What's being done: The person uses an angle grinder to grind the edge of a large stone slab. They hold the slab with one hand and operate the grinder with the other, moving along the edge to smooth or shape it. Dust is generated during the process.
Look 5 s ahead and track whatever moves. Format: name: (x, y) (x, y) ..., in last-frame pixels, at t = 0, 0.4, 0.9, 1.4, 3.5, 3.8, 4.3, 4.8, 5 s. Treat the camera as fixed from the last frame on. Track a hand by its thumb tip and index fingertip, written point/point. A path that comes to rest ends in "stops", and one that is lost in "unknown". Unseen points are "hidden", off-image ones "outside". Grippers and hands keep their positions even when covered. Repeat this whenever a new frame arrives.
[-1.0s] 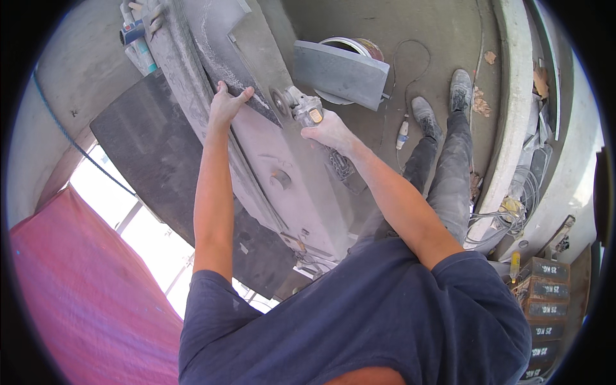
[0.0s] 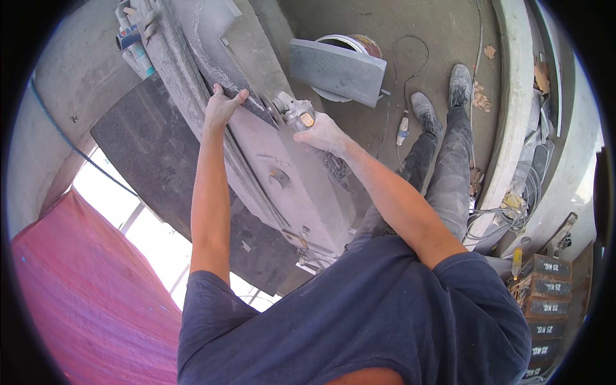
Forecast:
dusty angle grinder: (303, 117) (308, 114) (297, 106) (303, 110) (303, 110) (300, 104) stops
right hand: (297, 137)/(300, 128) (300, 135)/(303, 127) (290, 126)/(293, 119) (296, 129)/(298, 117) (298, 129)/(300, 122) (296, 123)/(298, 115) stops

